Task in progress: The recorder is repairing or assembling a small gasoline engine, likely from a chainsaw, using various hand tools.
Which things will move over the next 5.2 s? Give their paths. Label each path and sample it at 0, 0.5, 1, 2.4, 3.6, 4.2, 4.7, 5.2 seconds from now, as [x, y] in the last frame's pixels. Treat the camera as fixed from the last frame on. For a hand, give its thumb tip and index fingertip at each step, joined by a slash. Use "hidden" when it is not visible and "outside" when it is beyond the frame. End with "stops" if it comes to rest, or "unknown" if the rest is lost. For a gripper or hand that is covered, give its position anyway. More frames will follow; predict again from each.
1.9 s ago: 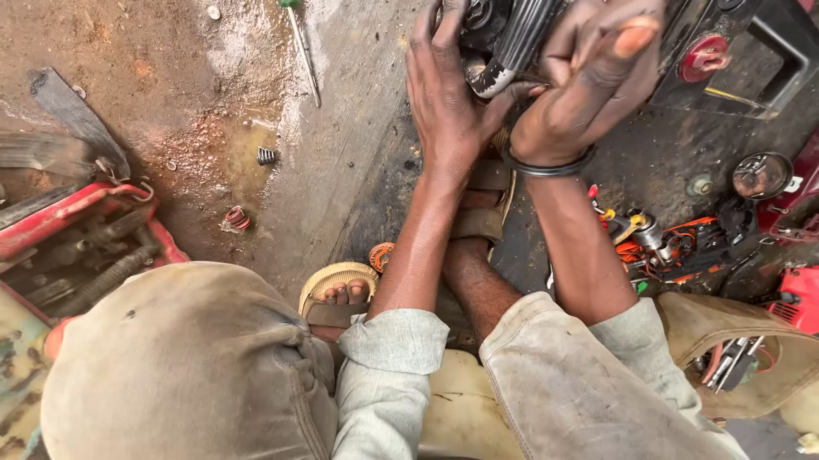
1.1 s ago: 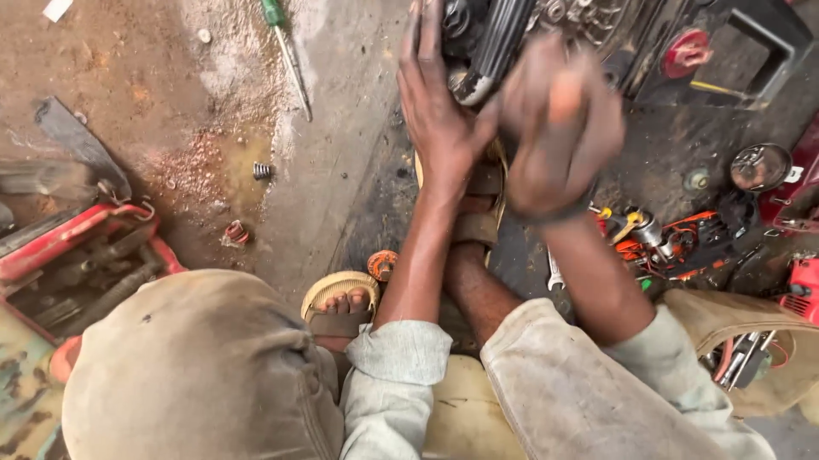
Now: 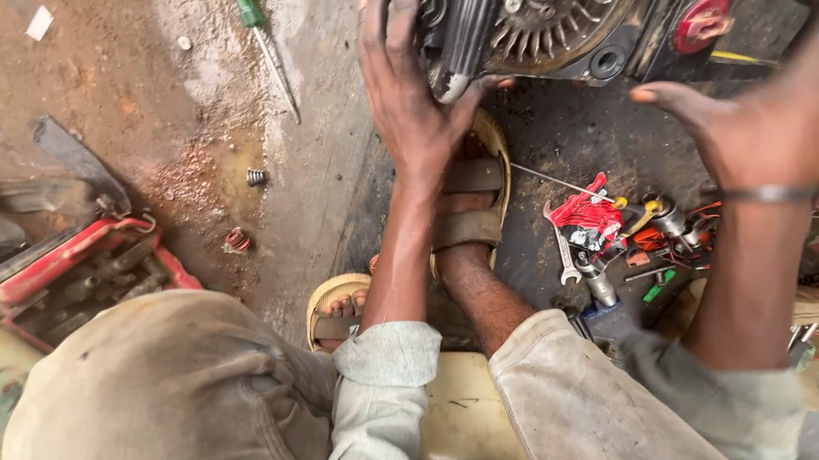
chainsaw engine body with black handles: [601, 23] [593, 28] [587, 4] outside stops
thin green-handled screwdriver: hidden hidden hidden hidden outside outside [767, 174] [740, 152]
left hand: [491, 75]/[408, 2] [493, 74]/[401, 10] [484, 85]/[391, 20] [590, 179]/[594, 160] [591, 187]/[595, 171] [584, 190]/[590, 179] [551, 190]/[566, 175] [534, 130]/[562, 92]
right hand: [678, 97]/[768, 76] [578, 94]/[752, 9] [568, 87]/[740, 14] [610, 181]/[616, 176] outside outside [800, 162]/outside [780, 143]/[817, 141]

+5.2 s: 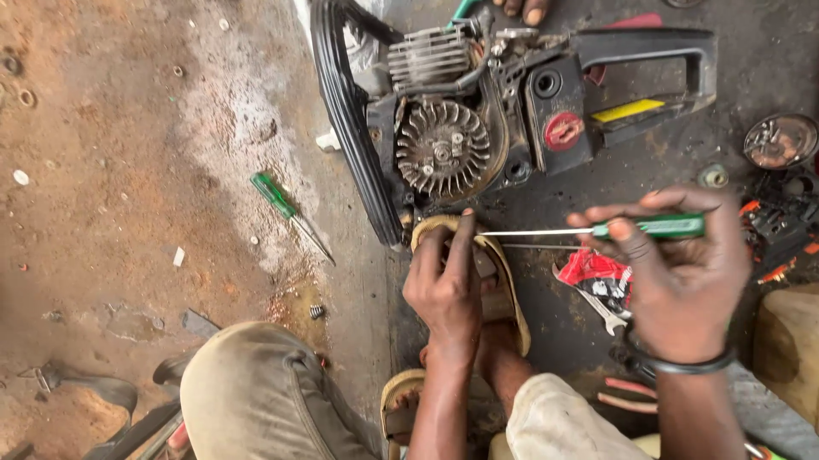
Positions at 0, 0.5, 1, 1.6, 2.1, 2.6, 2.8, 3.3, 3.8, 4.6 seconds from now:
thin green-handled screwdriver: [595, 231] [545, 231] [529, 226] [519, 223] [510, 224] [509, 234] [504, 237] [472, 243] [447, 242] [418, 245]
left hand: [462, 241]/[465, 214] [443, 222]/[437, 204] [440, 216]/[430, 197] [442, 212]/[424, 193] [433, 230]/[416, 201] [440, 231]/[418, 202] [438, 231]/[421, 201] [446, 239]/[423, 205] [436, 242]/[419, 202] [439, 241]/[339, 195]
right hand: [620, 218]/[650, 209] [554, 230]/[588, 223] [536, 225]/[570, 227] [510, 224]/[541, 233] [517, 225]/[551, 235] [517, 238]/[552, 246] [511, 242]/[549, 255] [477, 257]/[501, 278] [448, 252]/[452, 255] [422, 262]/[425, 227]

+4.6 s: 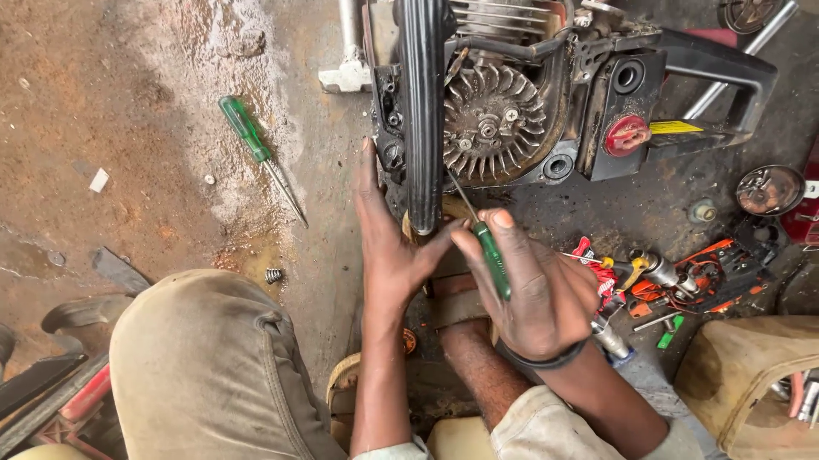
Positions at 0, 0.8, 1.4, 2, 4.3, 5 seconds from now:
chainsaw engine body with black handles: [537, 102] [532, 113] [519, 101] [534, 100] [471, 112] [532, 93]
thin green-handled screwdriver: [480, 227] [468, 233] [431, 253] [449, 239] hidden [515, 204]
left hand: [464, 223]/[365, 146] [453, 195]/[368, 136] [445, 184]/[389, 148] [453, 181]/[376, 139] [327, 150]/[223, 96] [378, 134]/[300, 72]
right hand: [469, 247]/[509, 209] [474, 232]/[516, 200] [427, 276]/[417, 261] [428, 233]/[458, 223] unknown

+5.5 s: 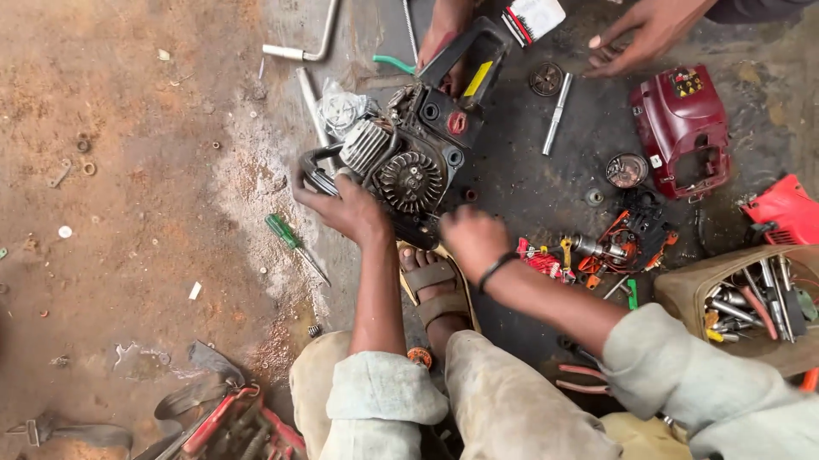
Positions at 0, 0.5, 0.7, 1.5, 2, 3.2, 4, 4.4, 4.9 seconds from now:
chainsaw engine body with black handles: [409, 153] [416, 141] [416, 136] [412, 140] [425, 144] [412, 144] [408, 152] [362, 154] [435, 168]
thin green-handled screwdriver: [440, 220] [452, 220] [449, 220] [441, 221] hidden [434, 214] [432, 212] [499, 263] [576, 320]
left hand: [338, 178]/[299, 165] [339, 174]/[301, 163] [332, 165]/[290, 163] [339, 171]/[297, 162] [338, 169]/[296, 170] [328, 167]/[298, 166] [328, 170]/[287, 169] [275, 177]/[235, 164] [345, 145]/[332, 107]
right hand: [459, 229]/[449, 217] [452, 228]/[449, 221] [456, 223]/[459, 216] [441, 218]/[433, 215] [454, 236]/[451, 220] [447, 215]/[440, 217] [440, 220]/[434, 210] [420, 220]/[413, 222] [573, 323]/[568, 320]

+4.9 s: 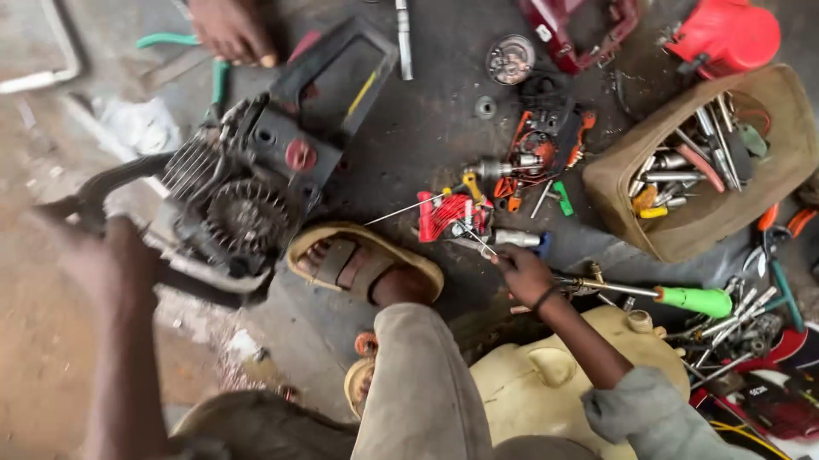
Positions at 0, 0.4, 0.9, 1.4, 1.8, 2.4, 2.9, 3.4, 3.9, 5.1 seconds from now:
chainsaw engine body with black handles: [253, 185] [251, 189] [260, 194] [237, 195] [222, 202] [206, 210] [213, 210] [197, 213] [200, 212] [248, 182]
thin green-handled screwdriver: [493, 253] [469, 272] [451, 259] stops
left hand: [113, 231]/[64, 199] [107, 224]/[77, 197] [112, 222]/[80, 192] [105, 203]/[71, 194] [103, 210]/[61, 206] [97, 213]/[46, 203] [103, 214]/[43, 197] [86, 214]/[77, 202] [95, 216]/[68, 202] [110, 201]/[74, 178]
right hand: [488, 260]/[487, 255] [472, 282]/[475, 274] [527, 146]/[540, 137] [492, 154]/[497, 146] [299, 233]/[284, 224] [287, 232]/[259, 224] [293, 223]/[270, 206] [282, 216]/[241, 153] [315, 201]/[307, 170] [558, 153]/[565, 147]

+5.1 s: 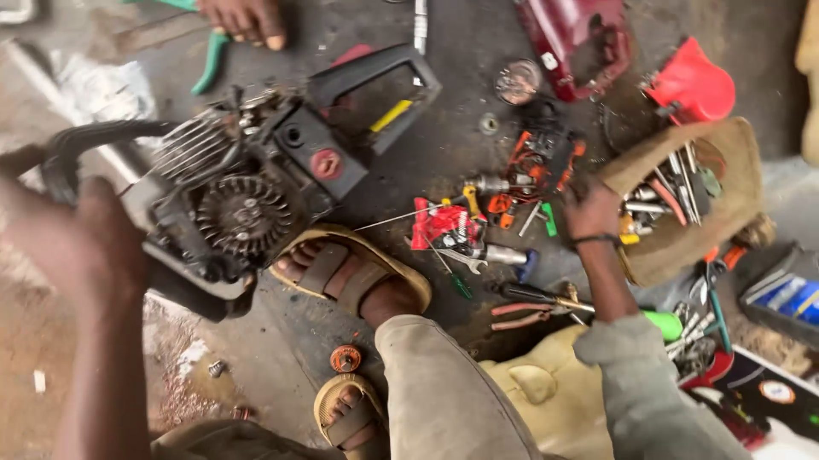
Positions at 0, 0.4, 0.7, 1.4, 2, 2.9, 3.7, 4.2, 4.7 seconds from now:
chainsaw engine body with black handles: [262, 181] [279, 183] [257, 184] [216, 202] [206, 201] [196, 204] [222, 187] [232, 196] [245, 169]
left hand: [92, 188]/[42, 152] [105, 202]/[60, 163] [77, 175]/[2, 158] [55, 201]/outside [67, 198]/outside [64, 196]/outside [81, 186]/[80, 206] [98, 202]/[77, 197] unknown
right hand: [564, 187]/[570, 182] [544, 171]/[555, 171] [511, 172]/[519, 165] [281, 166]/[266, 150] [282, 155]/[282, 140] [265, 160]/[250, 161] [282, 132]/[280, 94] [267, 137]/[268, 111] [272, 137]/[259, 106]

